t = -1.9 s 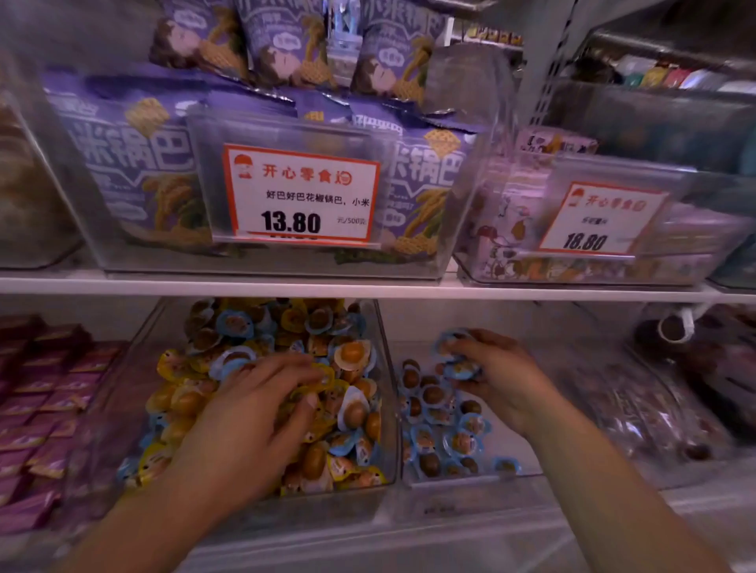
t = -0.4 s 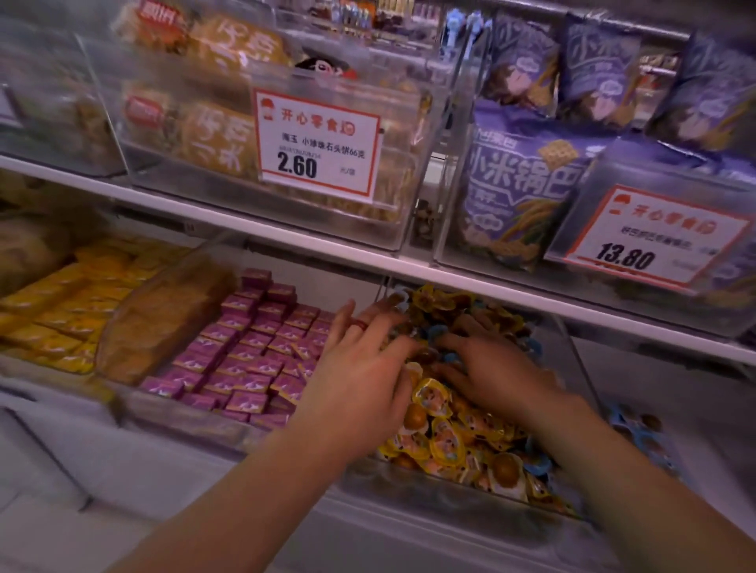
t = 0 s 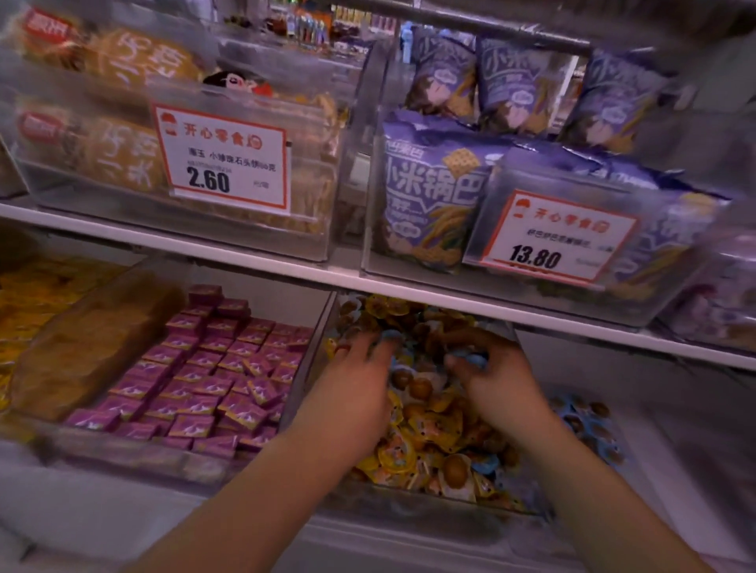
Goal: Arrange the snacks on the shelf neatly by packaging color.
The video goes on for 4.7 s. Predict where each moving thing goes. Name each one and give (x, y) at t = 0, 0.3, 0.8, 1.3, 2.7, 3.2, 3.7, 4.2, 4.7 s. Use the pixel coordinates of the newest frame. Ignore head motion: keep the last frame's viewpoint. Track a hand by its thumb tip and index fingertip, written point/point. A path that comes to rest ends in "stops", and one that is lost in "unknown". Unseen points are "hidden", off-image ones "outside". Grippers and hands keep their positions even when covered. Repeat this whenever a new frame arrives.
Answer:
bunch of blue chocolate egg snacks: (469, 359) (480, 370) (499, 374) (503, 379) hidden hidden hidden hidden hidden
blue chocolate egg snack: hidden hidden (409, 353) (399, 365) hidden hidden hidden hidden hidden
bunch of blue chocolate egg snacks: hidden hidden hidden hidden hidden hidden (467, 318) (390, 350) (433, 362)
left hand: (376, 387)/(390, 345) (392, 368)/(399, 357) (414, 407)/(423, 389) (407, 379)/(398, 358) (493, 432)/(485, 406) (431, 394)/(416, 382) (355, 370)/(363, 351) (346, 376)/(353, 347) (418, 377)/(412, 328)
right hand: (447, 359)/(440, 346) (459, 362)/(453, 346) (491, 381)/(476, 359) (489, 375)/(478, 356) (639, 398)/(627, 412) (430, 364)/(435, 328) (447, 330)/(451, 305) (363, 364)/(374, 326) (413, 333)/(405, 331)

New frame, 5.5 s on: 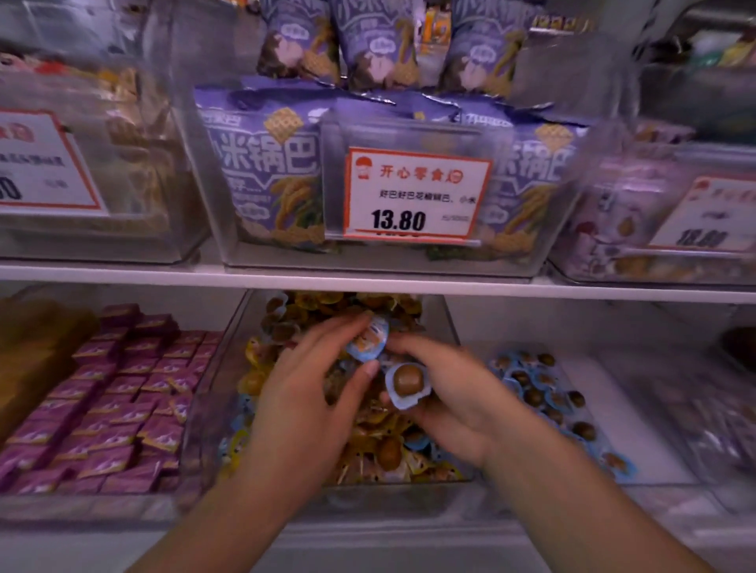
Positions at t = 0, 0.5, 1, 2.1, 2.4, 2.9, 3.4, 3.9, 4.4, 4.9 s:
bunch of blue chocolate egg snacks: (405, 380) (488, 348) hidden hidden hidden hidden hidden hidden hidden hidden
blue chocolate egg snack: (369, 339) (487, 313) hidden hidden hidden hidden hidden hidden hidden hidden
bunch of blue chocolate egg snacks: hidden hidden hidden hidden hidden (416, 343) (372, 369) (487, 340) hidden hidden
left hand: (369, 361)/(367, 319) (428, 374)/(427, 314) (428, 432)/(415, 379) (378, 381)/(373, 338) (366, 369)/(373, 355) (386, 415)/(379, 377) (377, 355)/(367, 332) (394, 373)/(393, 321) (413, 403)/(410, 385) (361, 390)/(350, 392)
right hand: (378, 337)/(359, 340) (481, 320)/(466, 329) (523, 340)/(510, 333) (415, 391)/(386, 340) (418, 388)/(400, 358) (408, 341)/(408, 305) (381, 331)/(340, 340) (464, 325)/(457, 325) (501, 319)/(489, 316) (391, 387)/(391, 333)

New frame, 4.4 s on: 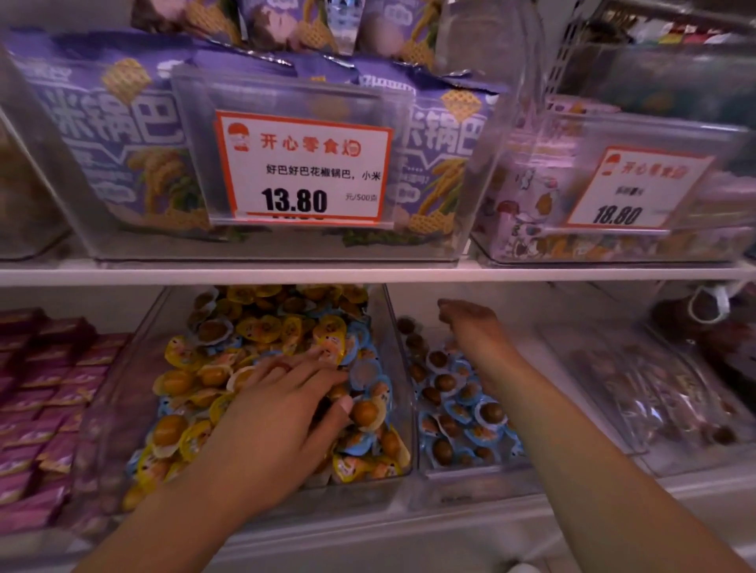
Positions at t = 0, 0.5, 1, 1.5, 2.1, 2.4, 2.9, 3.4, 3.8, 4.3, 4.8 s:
bunch of blue chocolate egg snacks: hidden hidden hidden hidden (326, 327) (314, 395) (317, 355) (345, 348) (468, 351) hidden hidden
bunch of blue chocolate egg snacks: hidden hidden hidden hidden hidden hidden hidden hidden hidden (331, 403) (275, 367)
left hand: (346, 399)/(347, 380) (290, 389)/(284, 392) (267, 380)/(272, 362) (290, 389)/(286, 336) (243, 377)/(251, 369) (267, 353)/(280, 325) (280, 355)/(273, 340) (315, 359)/(339, 338) (364, 406)/(369, 375) (335, 406)/(321, 397) (283, 371)/(285, 337)
right hand: (443, 305)/(433, 303) (328, 383)/(329, 326) (293, 365)/(308, 313) (281, 346)/(287, 306) (314, 321)/(289, 306) (279, 430)/(295, 393) (307, 366)/(281, 339) (321, 315)/(313, 322) (461, 326)/(456, 329) (378, 353)/(373, 328) (318, 380)/(330, 322)

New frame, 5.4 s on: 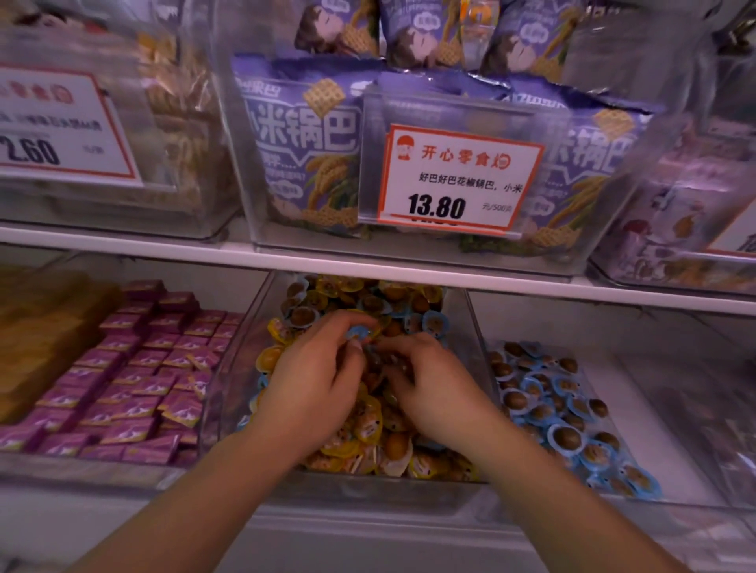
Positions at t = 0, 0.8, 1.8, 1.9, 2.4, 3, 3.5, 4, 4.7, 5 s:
bunch of blue chocolate egg snacks: (360, 338) (502, 344) hidden hidden hidden hidden hidden hidden hidden hidden
blue chocolate egg snack: hidden hidden hidden hidden hidden (448, 417) (416, 335) (336, 329) (360, 319) (376, 320)
blue chocolate egg snack: hidden hidden hidden hidden hidden hidden hidden hidden (415, 358) (438, 367)
left hand: (355, 340)/(374, 320) (425, 385)/(420, 317) (402, 400)/(419, 387) (411, 385)/(428, 381) (464, 438)/(458, 398) (464, 455)/(469, 391) (421, 350)/(418, 334) (357, 327)/(352, 327) (369, 310)/(380, 319) (385, 311)/(388, 323)
right hand: (388, 363)/(366, 341) (471, 322)/(467, 323) (422, 425)/(414, 366) (453, 375)/(435, 350) (485, 360)/(464, 352) (482, 359)/(464, 351) (475, 351)/(458, 333) (428, 428)/(409, 414) (415, 350)/(401, 337) (440, 327)/(408, 330)

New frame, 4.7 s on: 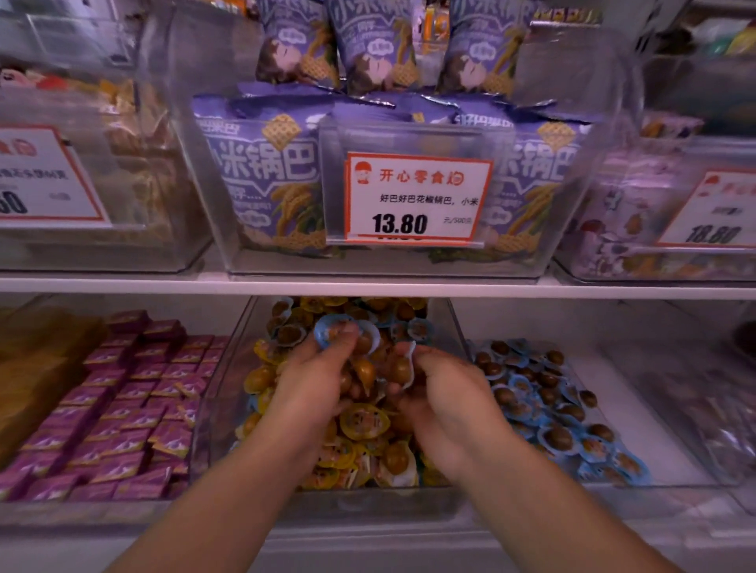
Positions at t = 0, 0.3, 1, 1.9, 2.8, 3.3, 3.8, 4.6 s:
blue chocolate egg snack: (344, 334) (359, 334) (453, 356) hidden hidden hidden hidden hidden
blue chocolate egg snack: (400, 367) (424, 375) (473, 372) hidden hidden hidden hidden hidden
blue chocolate egg snack: hidden hidden hidden hidden (167, 441) (167, 441) (254, 376) (561, 394)
left hand: (352, 325)/(364, 332) (367, 325)/(371, 335) (476, 399)/(438, 303) (222, 376)/(239, 352) (222, 407)/(242, 386) (218, 406)/(241, 381) (244, 382)/(264, 369) (336, 432)/(345, 404)
right hand: (400, 360)/(385, 348) (422, 335)/(392, 340) (451, 346)/(440, 331) (362, 366)/(346, 353) (242, 428)/(245, 396) (252, 449)/(254, 390) (312, 362)/(319, 348) (539, 369)/(532, 376)

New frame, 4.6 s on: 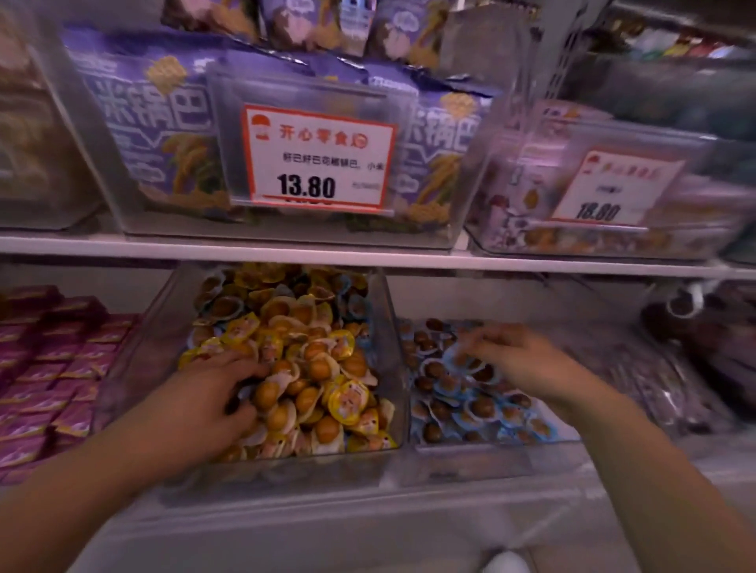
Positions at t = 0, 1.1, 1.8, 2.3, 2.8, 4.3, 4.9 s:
blue chocolate egg snack: hidden (100, 335) (128, 354) (201, 335) (394, 308) hidden hidden
blue chocolate egg snack: hidden hidden hidden (274, 319) (422, 314) hidden hidden
left hand: (259, 405)/(275, 380) (111, 326)/(107, 302) (141, 351)/(148, 329) (211, 341)/(211, 308) (327, 387)/(330, 327) (145, 392)/(158, 342) (236, 380)/(251, 334)
right hand: (464, 343)/(457, 349) (228, 405)/(244, 383) (218, 410)/(220, 358) (264, 316)/(260, 309) (392, 304)/(391, 297) (189, 349)/(202, 287) (269, 340)/(262, 331)

